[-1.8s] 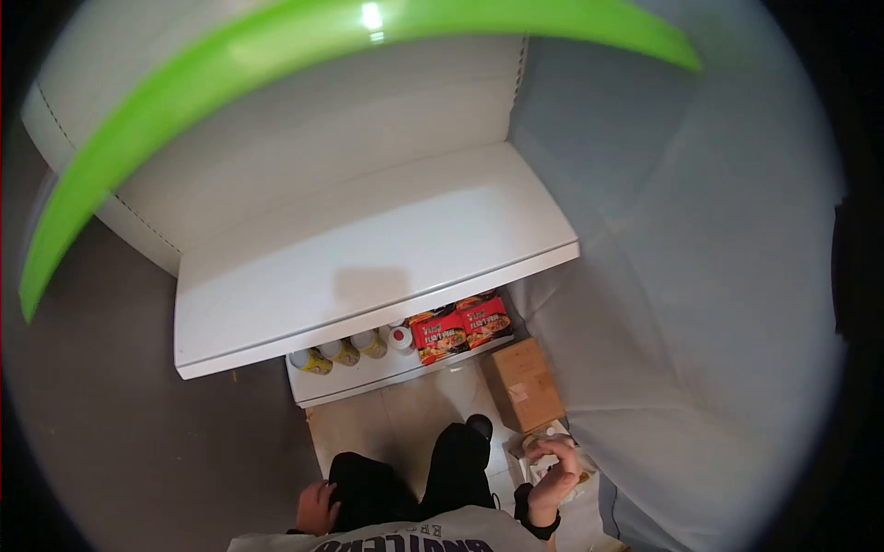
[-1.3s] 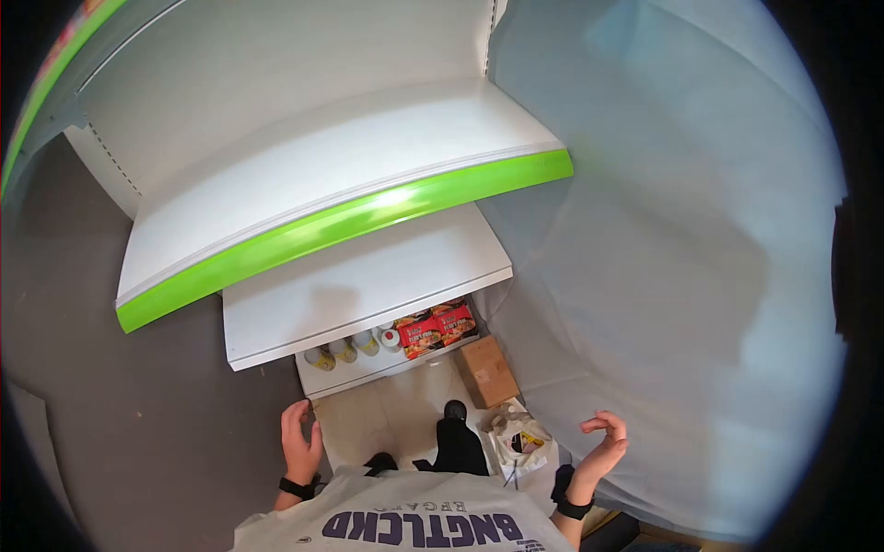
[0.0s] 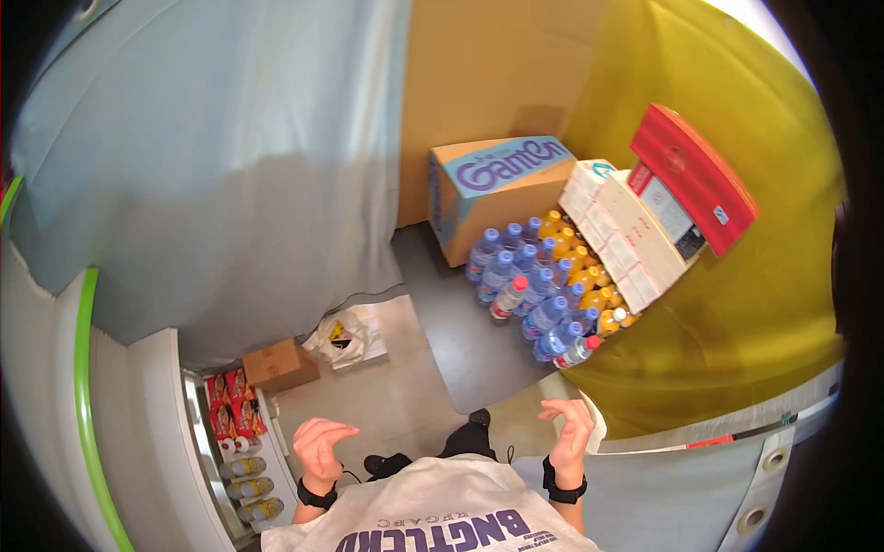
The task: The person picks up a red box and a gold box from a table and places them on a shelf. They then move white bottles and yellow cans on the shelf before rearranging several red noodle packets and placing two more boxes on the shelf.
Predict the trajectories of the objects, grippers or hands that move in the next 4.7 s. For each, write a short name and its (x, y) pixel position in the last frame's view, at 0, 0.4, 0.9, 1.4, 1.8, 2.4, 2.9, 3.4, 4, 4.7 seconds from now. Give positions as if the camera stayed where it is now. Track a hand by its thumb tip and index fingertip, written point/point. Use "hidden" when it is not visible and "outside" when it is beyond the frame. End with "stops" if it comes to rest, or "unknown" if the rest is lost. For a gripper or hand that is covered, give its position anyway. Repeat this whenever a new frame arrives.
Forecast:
red liquor box: (695, 177) (695, 177) (695, 177) (695, 177) (685, 184) (631, 149) (429, 358) (310, 436) (255, 529) (181, 502)
left hand: (329, 437)/(351, 428) (526, 368)/(531, 361) (580, 340)/(583, 328) (660, 281)/(661, 246) (695, 188)/(662, 185) (690, 261)/(619, 161) (502, 453)/(376, 434) unknown
right hand: (569, 417)/(547, 402) (664, 355)/(642, 350) (660, 342)/(658, 342) (754, 259)/(751, 246) (739, 258)/(731, 240) (656, 268)/(650, 239) (515, 373)/(478, 336) (377, 452)/(350, 423) (282, 514)/(265, 499) (180, 470)/(183, 464)

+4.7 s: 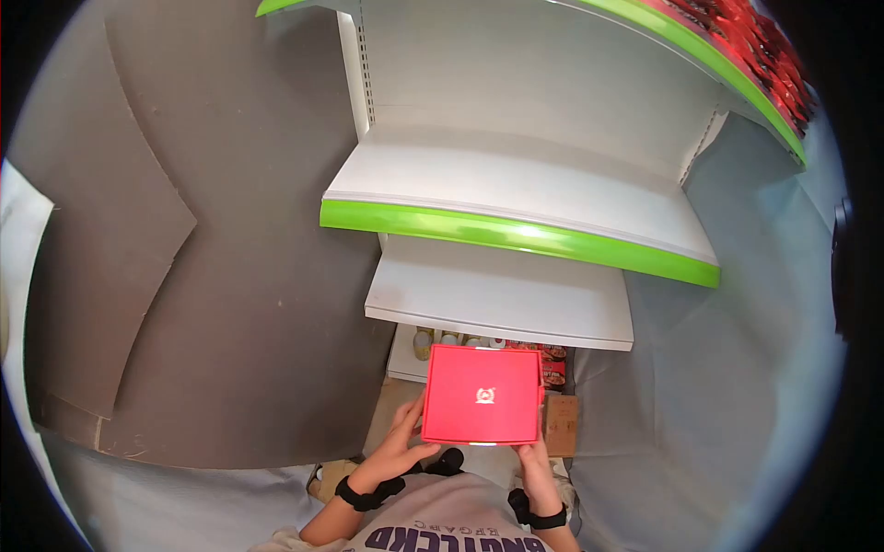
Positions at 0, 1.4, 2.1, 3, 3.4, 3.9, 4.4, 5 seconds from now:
red liquor box: (482, 396) (395, 275) stops
left hand: (439, 443)/(425, 389) (362, 244)/(375, 251) (360, 238)/(374, 247) (428, 343)/(426, 337) (506, 423)/(511, 414) outside outside outside
right hand: (524, 440)/(522, 406) (425, 250)/(422, 255) (423, 247)/(421, 252) (515, 386)/(509, 384) (510, 551)/(517, 545) outside outside unknown

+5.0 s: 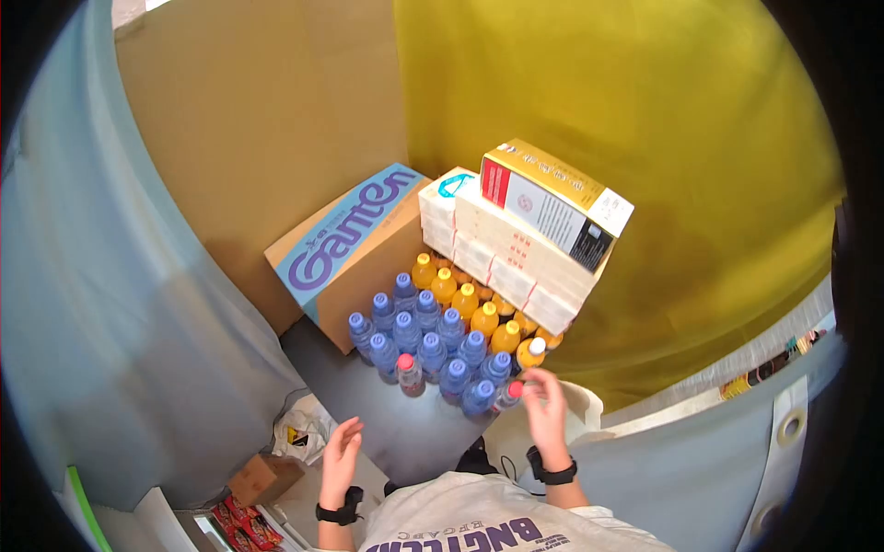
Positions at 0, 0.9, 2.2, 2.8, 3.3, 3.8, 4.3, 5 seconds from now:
gold liquor box: (554, 203) (554, 227) outside outside outside outside outside outside
left hand: (359, 434)/(356, 416) (516, 286)/(497, 258) outside outside outside outside outside outside
right hand: (524, 387)/(530, 369) (601, 302)/(595, 259) outside outside outside outside unknown

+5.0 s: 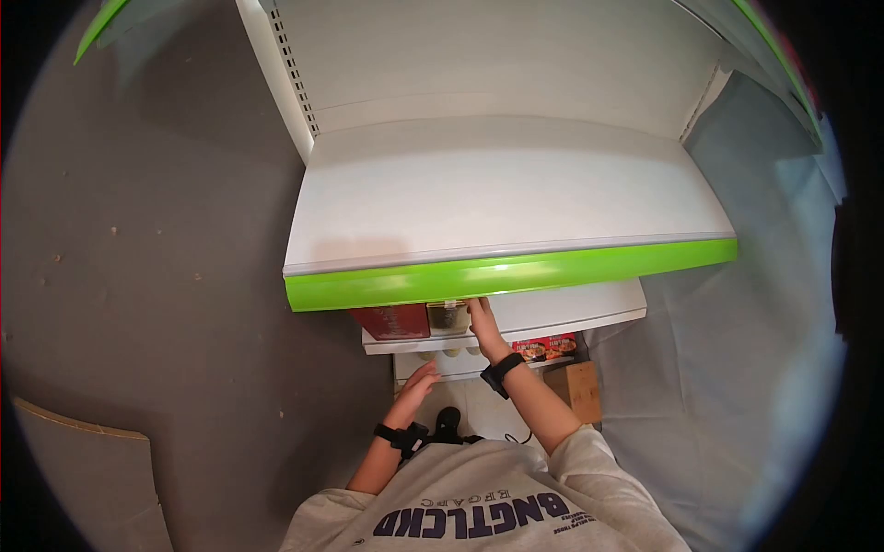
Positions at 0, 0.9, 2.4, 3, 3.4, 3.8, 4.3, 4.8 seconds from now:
gold liquor box: (447, 315) (430, 307) stops
white bottle with red cap: hidden hidden hidden (506, 324) (518, 332) (552, 354) (559, 303) hidden
white bottle with red cap: (502, 345) (502, 345) (502, 345) (503, 343) (501, 350) (533, 391) (539, 345) hidden
left hand: (432, 370)/(435, 359) (476, 373)/(479, 368) (503, 365)/(497, 363) (500, 320)/(492, 313) (506, 329)/(505, 323) (529, 362)/(528, 354) (524, 308)/(523, 296) (496, 296)/(493, 283)
right hand: (469, 291)/(468, 295) (570, 375)/(562, 376) (536, 401)/(536, 403) (507, 350)/(512, 342) (504, 357)/(504, 353) (542, 392)/(547, 383) (554, 351)/(559, 335) (529, 307)/(534, 292)

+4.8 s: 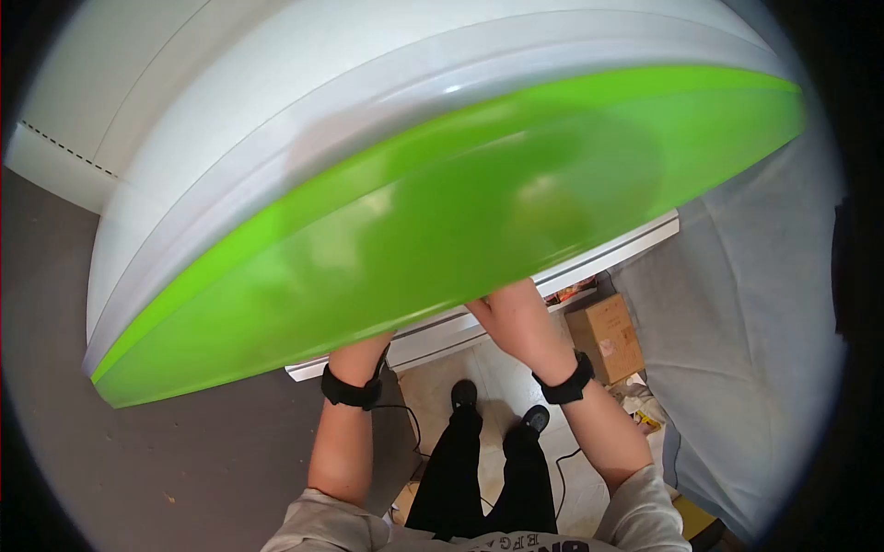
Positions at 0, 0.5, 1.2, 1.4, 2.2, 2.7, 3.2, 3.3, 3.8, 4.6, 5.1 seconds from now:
white bottle with red cap: hidden hidden hidden hidden (508, 278) (492, 261) (496, 265) (496, 265) (496, 265) hidden hidden
white bottle with red cap: hidden hidden hidden hidden (530, 266) (525, 247) (486, 250) (486, 250) (486, 250) hidden hidden
yellow can with clear lid: (466, 308) (466, 308) (466, 308) (466, 308) (466, 308) (466, 308) (466, 308) (466, 308) (466, 308) (447, 308) (445, 307)
left hand: (398, 283)/(387, 259) (386, 289)/(387, 278) (380, 283)/(380, 273) (402, 270)/(398, 258) (481, 264)/(452, 220) (493, 279)/(448, 235) (491, 376)/(491, 358) (481, 379)/(481, 364) (447, 340)/(432, 321) (452, 314)/(436, 300) (449, 314)/(436, 298)
right hand: (462, 290)/(464, 257) (454, 262)/(451, 242) (449, 250)/(448, 228) (469, 249)/(471, 230) (538, 238)/(548, 190) (531, 268)/(550, 217) (560, 306)/(567, 290) (540, 329)/(544, 319) (509, 348)/(511, 342) (452, 323)/(460, 300) (449, 319)/(456, 298)

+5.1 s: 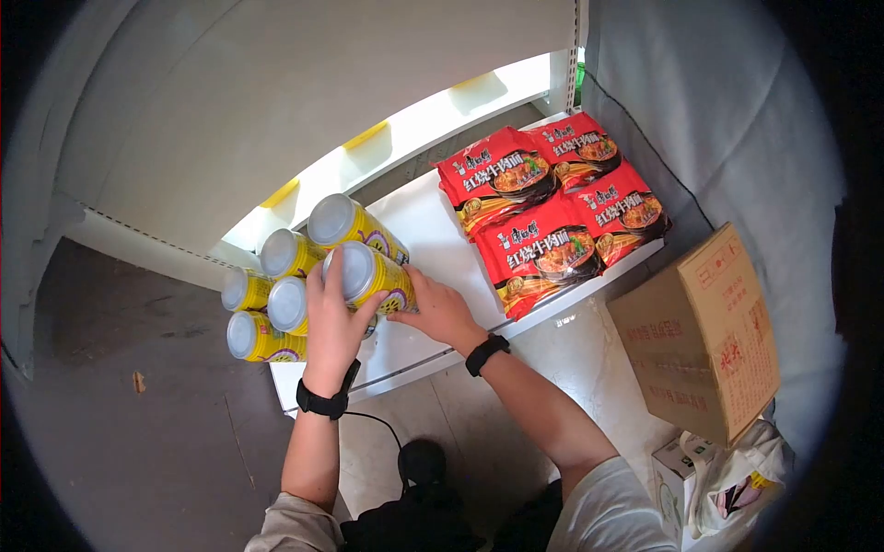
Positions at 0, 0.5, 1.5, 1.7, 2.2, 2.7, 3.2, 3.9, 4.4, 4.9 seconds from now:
left hand: (379, 292)/(338, 246) (383, 297)/(360, 257) (520, 387)/(534, 372) (527, 389)/(541, 373) (528, 393)/(539, 376) (491, 372)/(499, 346) (359, 239)/(324, 207) (372, 241)/(334, 203) stops
right hand: (394, 313)/(411, 263) (407, 318)/(427, 277) (570, 301)/(578, 296) (567, 313)/(587, 291) (583, 298)/(591, 299) (555, 342)/(564, 337) (400, 319)/(408, 266) (389, 312)/(408, 263) (399, 322)/(414, 267) (397, 323)/(412, 270)

